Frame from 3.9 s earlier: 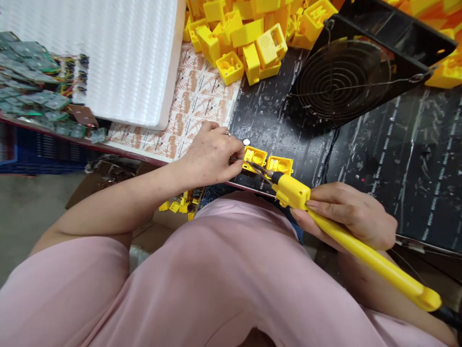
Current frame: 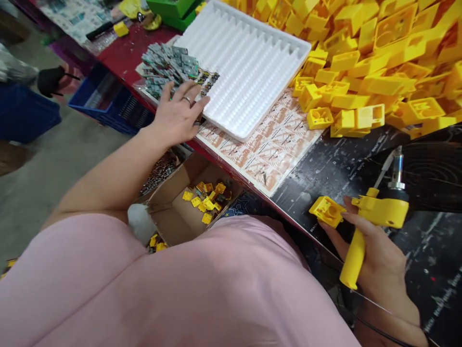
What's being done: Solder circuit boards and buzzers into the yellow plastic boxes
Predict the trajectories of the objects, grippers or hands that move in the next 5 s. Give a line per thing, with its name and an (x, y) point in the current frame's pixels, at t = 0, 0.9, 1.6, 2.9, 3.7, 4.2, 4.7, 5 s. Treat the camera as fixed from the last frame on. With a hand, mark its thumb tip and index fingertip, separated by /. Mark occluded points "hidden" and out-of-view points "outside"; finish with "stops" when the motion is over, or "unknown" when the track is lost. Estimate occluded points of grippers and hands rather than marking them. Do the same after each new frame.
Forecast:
yellow soldering gun: (379, 212) (382, 208) outside (374, 255) (385, 263) (394, 269) (415, 259) (432, 266)
yellow plastic box: (327, 211) (315, 202) stops
green circuit board with buzzer: hidden (278, 166) (293, 178) hidden (310, 178) hidden hidden hidden
left hand: (217, 122)/(213, 112) (276, 174)/(278, 157) (297, 179)/(293, 180) (311, 186)/(295, 187) (306, 194)/(294, 196) (304, 195)/(293, 197) (306, 192)/(291, 193) (309, 208)/(326, 198)
right hand: (326, 223)/(338, 212) (315, 220)/(339, 208) outside (373, 272)/(389, 277) unknown

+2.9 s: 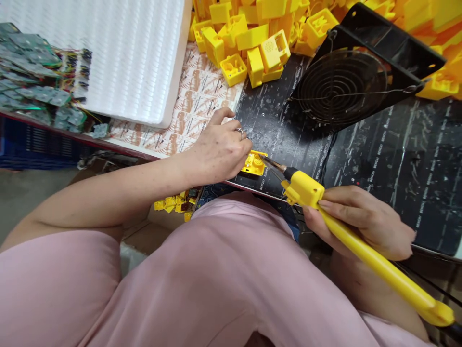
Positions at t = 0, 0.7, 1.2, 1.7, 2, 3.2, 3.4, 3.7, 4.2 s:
yellow soldering gun: (305, 191) (312, 194) (318, 197) (333, 180) (345, 179) (359, 153) (340, 147) (280, 132) (317, 148)
yellow plastic box: hidden hidden hidden hidden hidden hidden (241, 132) (243, 138) (224, 151)
yellow plastic box: hidden hidden hidden hidden hidden (253, 154) (251, 155) (252, 158) (272, 158)
left hand: (247, 149)/(238, 155) (245, 158)/(239, 165) (244, 160)/(237, 166) (244, 156)/(234, 162) (251, 171)/(266, 155) (258, 151)/(260, 142) (241, 145)/(243, 112) (243, 154)/(247, 128) (225, 166)/(229, 137)

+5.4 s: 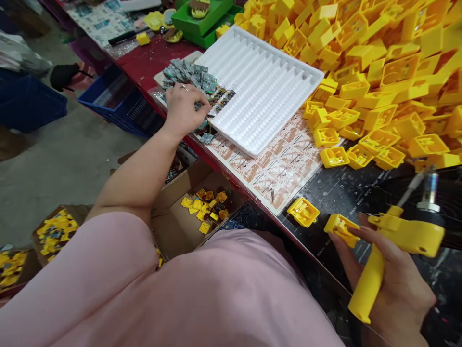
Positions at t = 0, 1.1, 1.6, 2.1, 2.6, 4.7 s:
yellow soldering gun: (406, 234) (382, 282) (348, 266) (369, 279) (378, 270) (379, 272)
green circuit board with buzzer: hidden (294, 177) (290, 183) (285, 191) (279, 199) (301, 197)
left hand: (222, 96)/(207, 106) (296, 202)/(291, 204) (298, 202)/(289, 203) (295, 203)/(289, 203) (289, 165)/(274, 170) (306, 203)/(303, 204)
right hand: (330, 233)/(365, 221) (386, 303)/(419, 289) (341, 278)/(364, 291) (377, 310)/(378, 311) (363, 282)/(410, 278) (364, 286)/(438, 292)

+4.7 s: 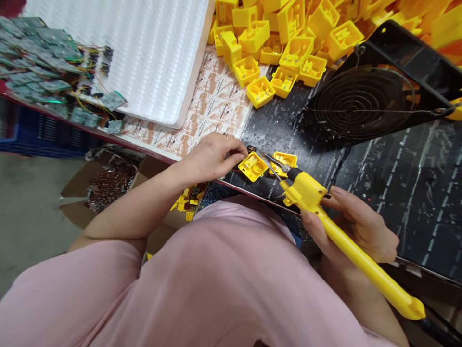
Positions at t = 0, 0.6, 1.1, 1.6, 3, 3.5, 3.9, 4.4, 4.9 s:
yellow soldering gun: (305, 193) (293, 201) hidden hidden (303, 143) (326, 153) (356, 197) (287, 196) (299, 197)
yellow plastic box: (284, 163) (284, 163) (284, 163) (284, 163) (267, 163) (256, 160) stops
green circuit board with buzzer: (237, 152) (253, 150) (254, 153) hidden hidden hidden hidden hidden hidden
green circuit board with buzzer: hidden hidden hidden hidden (102, 80) (210, 144) (235, 154) hidden hidden
left hand: (242, 156)/(246, 157) (246, 154)/(244, 155) (246, 155)/(245, 157) (246, 155)/(244, 155) (64, 29)/(84, 57) (223, 146)/(225, 150) (239, 156)/(239, 160) stops
right hand: (301, 208)/(340, 190) (291, 214)/(301, 222) unknown

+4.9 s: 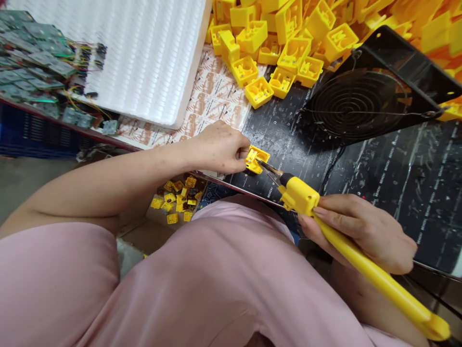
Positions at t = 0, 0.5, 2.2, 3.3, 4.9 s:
yellow soldering gun: (300, 197) (306, 197) (320, 187) (309, 189) (335, 182)
left hand: (239, 159)/(236, 161) (243, 158)/(236, 160) (243, 159)/(241, 155) (245, 147)/(246, 150) (248, 137)/(244, 140)
right hand: (305, 215)/(310, 220) (306, 215)/(308, 217) (318, 199)/(340, 189) (306, 205)/(335, 194) (332, 204)/(367, 184)

